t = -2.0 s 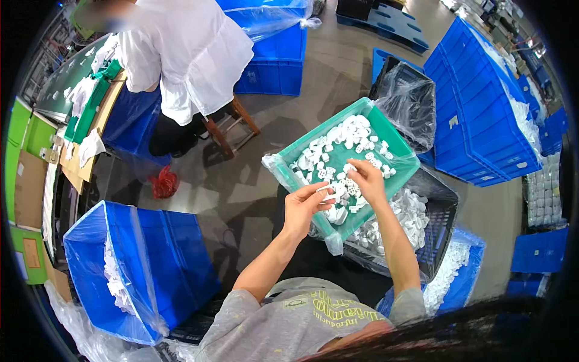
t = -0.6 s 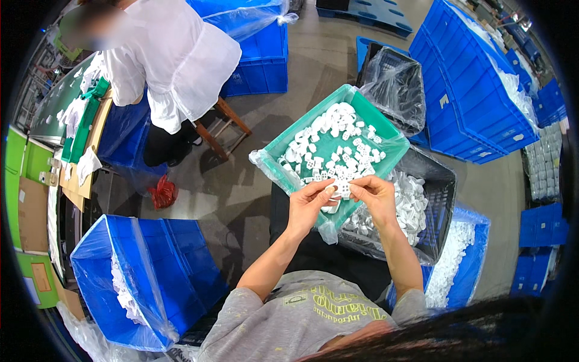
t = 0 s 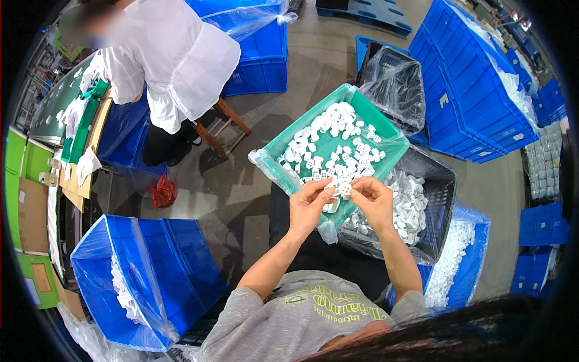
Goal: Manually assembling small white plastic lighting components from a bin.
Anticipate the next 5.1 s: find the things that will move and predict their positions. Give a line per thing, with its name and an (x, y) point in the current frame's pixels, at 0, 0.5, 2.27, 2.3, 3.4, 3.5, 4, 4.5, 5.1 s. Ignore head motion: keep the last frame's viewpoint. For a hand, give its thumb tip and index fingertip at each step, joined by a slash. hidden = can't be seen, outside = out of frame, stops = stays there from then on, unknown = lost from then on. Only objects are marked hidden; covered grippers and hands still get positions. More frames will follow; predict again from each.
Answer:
white plastic housing: hidden hidden hidden hidden (322, 158) (326, 169) (336, 188) (331, 189) (329, 189)
small white plastic insert: hidden hidden hidden hidden (353, 177) (354, 173) (347, 190) (345, 194) (356, 191)
left hand: (331, 191)/(333, 180) (329, 189)/(330, 180) (333, 192)/(334, 186) (330, 190)/(331, 184) (315, 164)/(319, 158) (323, 174)/(327, 169) (332, 190)/(335, 189) (330, 194)/(337, 179) (327, 191)/(328, 184)
right hand: (351, 194)/(353, 188) (353, 190)/(351, 176) (386, 201)/(385, 194) (383, 196)/(382, 189) (352, 179)/(353, 174) (354, 178)/(353, 169) (348, 194)/(346, 183) (348, 205)/(342, 197) (357, 196)/(356, 186)

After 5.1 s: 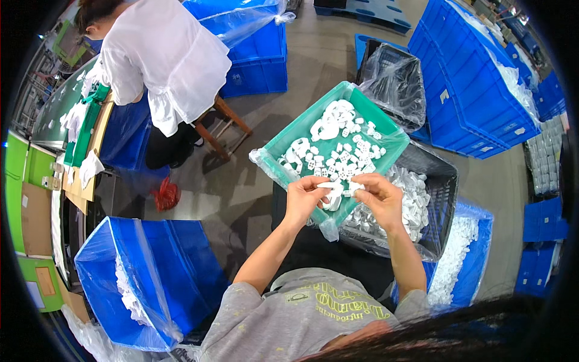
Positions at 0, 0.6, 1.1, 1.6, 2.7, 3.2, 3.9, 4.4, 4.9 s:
white plastic housing: (329, 186) (336, 189) (333, 187) (337, 186) (340, 186) (344, 196) hidden hidden hidden
white plastic housing: hidden hidden hidden hidden hidden hidden hidden (301, 145) (319, 143)
left hand: (328, 189)/(329, 181) (334, 187)/(336, 180) (330, 183)/(331, 176) (331, 185)/(333, 178) (334, 187)/(336, 178) (340, 203)/(340, 193) (326, 184)/(325, 178) (307, 162)/(309, 156) (309, 154)/(314, 146)
right hand: (357, 193)/(355, 182) (354, 189)/(356, 186) (358, 188)/(358, 182) (353, 186)/(353, 179) (347, 184)/(350, 182) (348, 200)/(349, 192) (380, 196)/(381, 190) (348, 161)/(347, 157) (349, 176)/(352, 169)

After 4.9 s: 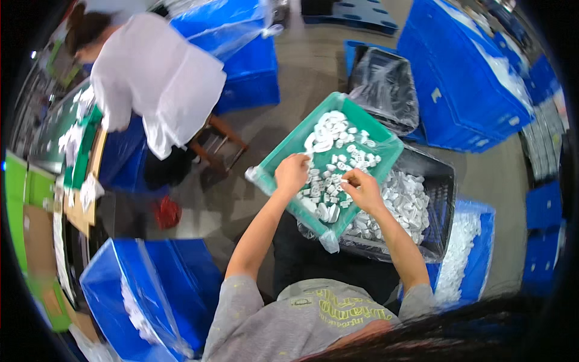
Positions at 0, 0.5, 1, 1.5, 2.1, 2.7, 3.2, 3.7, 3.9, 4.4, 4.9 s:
white plastic housing: (308, 157) (321, 173) (337, 178) (332, 178) (321, 185) (314, 191) (323, 192) (335, 212) (326, 203) (324, 202) (329, 201)
small white plastic insert: (344, 181) hidden hidden hidden (335, 183) (327, 189) (338, 192) (333, 202) stops
left hand: (299, 169)/(303, 160) (321, 178)/(316, 161) (335, 186)/(334, 174) (332, 190)/(329, 176) (318, 186)/(320, 178) (307, 190)/(312, 182) (315, 196)/(318, 186) (330, 206)/(330, 193) (320, 204)/(319, 197) (319, 201)/(320, 195) (325, 203)/(325, 195)
right hand: (340, 187)/(343, 180) (327, 180)/(323, 172) (353, 174)/(346, 172) (340, 187)/(336, 176) (337, 183)/(338, 182) (333, 188)/(335, 186) (345, 191)/(344, 186) (339, 202)/(339, 198) stops

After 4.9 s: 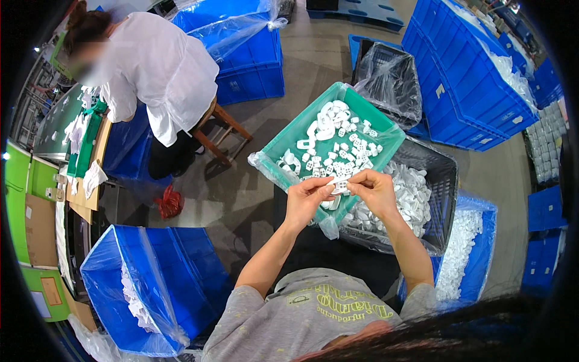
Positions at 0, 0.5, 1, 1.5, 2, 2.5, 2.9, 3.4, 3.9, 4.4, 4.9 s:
white plastic housing: (336, 186) (333, 183) (341, 184) (352, 199) (362, 203) hidden hidden hidden hidden hidden hidden
small white plastic insert: (343, 186) (338, 182) (350, 183) (358, 200) (368, 203) hidden hidden hidden hidden hidden hidden
white plastic housing: hidden hidden hidden hidden hidden hidden (327, 134) (334, 172) (329, 187) (317, 191) (314, 187)
left hand: (331, 186)/(332, 179) (327, 183)/(330, 177) (333, 188)/(335, 182) (341, 196)/(345, 194) (355, 204)/(358, 198) (305, 179)/(304, 175) (323, 177)/(323, 175) (332, 183)/(330, 160) (329, 192)/(327, 173) (315, 196)/(321, 183) (313, 190)/(316, 179)
right hand: (349, 185)/(350, 183) (343, 178)/(344, 179) (350, 183)/(351, 175) (360, 200)/(361, 196) (367, 203)/(368, 198) (393, 203)/(390, 196) (335, 136)/(330, 131) (339, 172)/(333, 164) (330, 190)/(328, 183) (336, 162)/(330, 156) (332, 160)/(332, 155)

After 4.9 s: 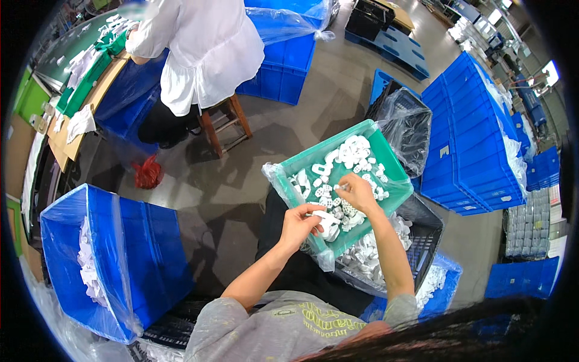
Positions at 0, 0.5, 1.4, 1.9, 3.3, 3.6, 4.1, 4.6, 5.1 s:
white plastic housing: (321, 215) (333, 218) (343, 220) (343, 223) hidden hidden hidden hidden hidden
small white plastic insert: (338, 187) (355, 210) (357, 221) (349, 222) hidden hidden hidden hidden hidden
white plastic housing: hidden hidden hidden hidden (322, 168) (321, 167) (340, 218) (325, 215) (335, 214)
small white plastic insert: hidden hidden hidden hidden hidden hidden hidden (346, 179) (344, 211)
left hand: (320, 218)/(325, 208) (326, 216)/(330, 209) (338, 218)/(340, 211) (340, 225)/(341, 216) (331, 217)/(333, 211) (329, 217)/(331, 210) (329, 222)/(336, 212) (319, 217)/(324, 208) (330, 215)/(332, 207)
right hand: (339, 192)/(341, 187) (366, 215)/(362, 205) (363, 223)/(364, 216) (350, 223)/(353, 222) (358, 206)/(359, 201) (328, 167)/(331, 166) (342, 221)/(338, 226) (351, 180)/(346, 174) (347, 222)/(348, 215)

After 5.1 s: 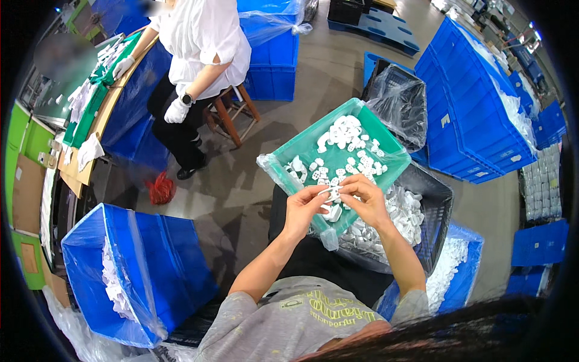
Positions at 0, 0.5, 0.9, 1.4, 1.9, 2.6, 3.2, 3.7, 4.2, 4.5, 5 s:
white plastic housing: (326, 191) (338, 201) (336, 200) (338, 200) (337, 196) (338, 190) (336, 191) (349, 209) (361, 215) (403, 225) hidden
small white plastic insert: (337, 188) (346, 198) (342, 197) (348, 198) (355, 187) (351, 185) (341, 191) (353, 203) (365, 209) (407, 223) hidden
left hand: (325, 195)/(327, 187) (333, 200)/(335, 191) (332, 199)/(334, 190) (330, 198)/(332, 191) (329, 194)/(332, 188) (331, 191)/(333, 185) (332, 197)/(333, 187) (343, 210)/(344, 202) (353, 212)/(357, 203) (331, 204)/(333, 197) (325, 207)/(327, 201)
right hand: (342, 199)/(341, 191) (350, 201)/(351, 193) (350, 198)/(350, 193) (355, 195)/(354, 192) (359, 187)/(358, 183) (353, 192)/(351, 182) (341, 194)/(345, 191) (350, 208)/(350, 202) (364, 207)/(365, 205) (410, 228)/(410, 222) (337, 179)/(337, 173)

